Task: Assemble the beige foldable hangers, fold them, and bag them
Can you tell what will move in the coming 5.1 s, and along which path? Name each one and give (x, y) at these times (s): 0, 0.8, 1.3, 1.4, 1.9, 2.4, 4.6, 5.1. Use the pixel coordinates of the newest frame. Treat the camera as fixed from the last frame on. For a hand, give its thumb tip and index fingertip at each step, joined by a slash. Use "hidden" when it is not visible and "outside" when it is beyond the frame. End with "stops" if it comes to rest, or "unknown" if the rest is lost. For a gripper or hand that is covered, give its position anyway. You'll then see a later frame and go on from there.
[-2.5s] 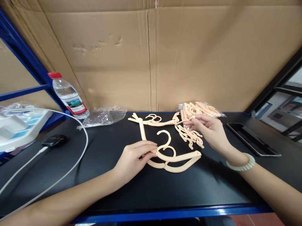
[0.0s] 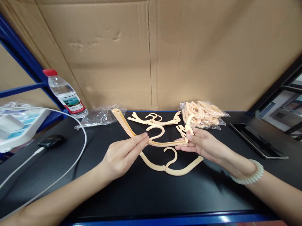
beige foldable hanger: (150, 142) (149, 140) (148, 139) (148, 139) (149, 127) (149, 123) (156, 124) (156, 124)
beige hanger end piece: (189, 126) (193, 125) (196, 127) (195, 125) (184, 109) (178, 113) (178, 116) (178, 116)
left hand: (140, 146)/(148, 140) (141, 143)/(148, 138) (144, 141)/(146, 139) (144, 140)/(146, 139) (145, 128)/(146, 130) (148, 122)/(148, 116) (155, 159)/(160, 152) (172, 172)/(174, 172)
right hand: (183, 135)/(188, 135) (182, 134)/(188, 134) (184, 133)/(189, 135) (184, 132)/(187, 133) (183, 110)/(184, 105) (174, 106)/(173, 104) (248, 129)/(242, 124) (194, 131)/(199, 136)

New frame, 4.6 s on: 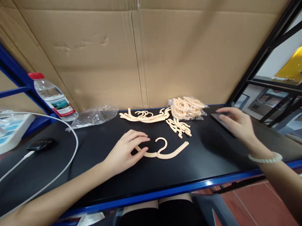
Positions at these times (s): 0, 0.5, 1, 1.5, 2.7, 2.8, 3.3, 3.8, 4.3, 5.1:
beige foldable hanger: (157, 154) (159, 155) (155, 150) (153, 145) (145, 135) (145, 135) (143, 131) (143, 133) (141, 132) (141, 130)
beige hanger end piece: hidden hidden (187, 130) (186, 130) (178, 119) (177, 121) (175, 123) (177, 126) stops
left hand: (147, 147)/(151, 141) (162, 156)/(164, 157) (152, 150)/(159, 151) (151, 145)/(157, 147) (147, 135)/(149, 130) (147, 134)/(149, 129) (146, 133)/(146, 125) (146, 134)/(147, 131) (145, 133)/(146, 130) (145, 131)/(146, 129)
right hand: (221, 115)/(218, 112) (180, 122)/(184, 125) (181, 124)/(193, 128) (181, 130)/(193, 131) (173, 128)/(177, 128) (171, 130)/(173, 130) (170, 128)/(169, 130) (170, 132)/(172, 137) stops

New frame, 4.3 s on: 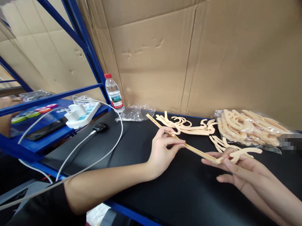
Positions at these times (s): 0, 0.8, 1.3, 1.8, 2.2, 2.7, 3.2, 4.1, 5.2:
beige foldable hanger: (179, 141) (180, 139) (181, 140) (181, 141) (176, 144) (180, 149) (189, 137) (180, 118) (183, 125)
beige hanger end piece: (237, 154) (235, 152) (238, 152) (244, 152) (254, 152) (241, 138) (247, 120) (216, 118) (212, 122)
stack of beige hangers: (184, 130) (184, 130) (184, 130) (184, 130) (184, 130) (184, 130) (184, 130) (184, 130) (190, 129)
left hand: (185, 145)/(187, 142) (185, 143)/(188, 141) (186, 143)/(191, 142) (187, 145)/(190, 143) (190, 148)/(191, 145) (190, 153)/(192, 149) (185, 146)/(194, 138) (178, 119)/(178, 118) (174, 129)/(176, 118)
right hand: (222, 157)/(220, 163) (221, 154)/(223, 162) (223, 157)/(226, 163) (224, 155)/(226, 159) (227, 152)/(226, 156) (226, 147)/(227, 145) (236, 127)/(269, 106) (214, 119)/(216, 115) (208, 129)/(204, 123)

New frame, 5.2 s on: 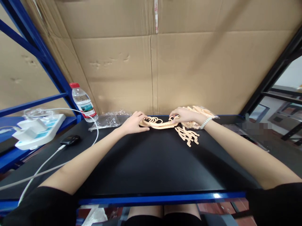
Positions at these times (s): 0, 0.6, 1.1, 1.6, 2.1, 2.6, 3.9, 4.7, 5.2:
left hand: (148, 129)/(149, 119) (149, 128)/(148, 125) (156, 130)/(155, 128) (147, 131)/(154, 123) (148, 130)/(150, 127) (147, 129)/(150, 122) (150, 132)/(145, 132) (153, 135)/(151, 133) (163, 141)/(160, 139)
right hand: (172, 124)/(170, 120) (169, 128)/(167, 126) (174, 127)/(168, 122) (175, 126)/(170, 121) (173, 129)/(166, 123) (185, 117)/(183, 117) (189, 129)/(195, 132) (189, 132)/(191, 133) (187, 123)/(190, 126)

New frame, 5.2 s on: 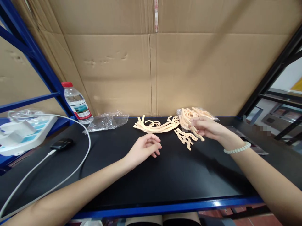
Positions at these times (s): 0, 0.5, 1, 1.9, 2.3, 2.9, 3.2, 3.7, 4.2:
beige foldable hanger: (154, 129) (154, 129) (154, 129) (151, 132) (163, 128) (147, 112) (150, 116) (170, 129) (181, 132)
beige hanger end piece: (175, 119) hidden hidden (168, 107) (169, 117) (173, 143) (204, 158) (227, 150) (245, 143)
beige hanger end piece: (196, 132) (153, 129) (129, 114) (133, 117) (146, 120) (123, 106) (124, 112) (150, 131) (135, 117)
left hand: (163, 145)/(160, 143) (157, 137)/(156, 135) (137, 120)/(137, 121) (143, 124)/(144, 125) (157, 128)/(158, 130) (139, 113)/(138, 115) (141, 118)/(140, 119) (161, 138)/(163, 138) (143, 126)/(142, 128)
right hand: (187, 126)/(191, 129) (151, 127)/(150, 128) (161, 112)/(159, 113) (158, 129)/(156, 132) (171, 130)/(169, 128) (174, 140)/(172, 141) (150, 152)/(149, 127) (165, 131)/(159, 129) (174, 132)/(170, 130)

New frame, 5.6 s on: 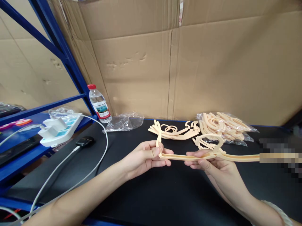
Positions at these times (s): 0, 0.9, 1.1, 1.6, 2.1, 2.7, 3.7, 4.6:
beige foldable hanger: (215, 154) (211, 153) (211, 151) (205, 148) (180, 156) (181, 176) (183, 158) (186, 155)
beige hanger end piece: (285, 158) (287, 158) (286, 160) (294, 162) (251, 146) (242, 172) (233, 163) (238, 162)
beige hanger end piece: (159, 141) (152, 136) (149, 139) (145, 135) (125, 149) (135, 151) hidden (142, 151)
left hand: (165, 149)/(162, 152) (167, 149)/(161, 150) (167, 148)/(159, 152) (162, 144)/(156, 144) (137, 149)/(135, 149) (137, 154)/(128, 141) (153, 156)/(155, 157) (134, 151)/(134, 150)
right hand: (198, 158)/(194, 157) (196, 156)/(192, 154) (196, 155)/(191, 152) (198, 151)/(193, 147) (237, 155)/(234, 154) (253, 170)/(257, 167) (232, 165)/(232, 163) (247, 163)/(248, 164)

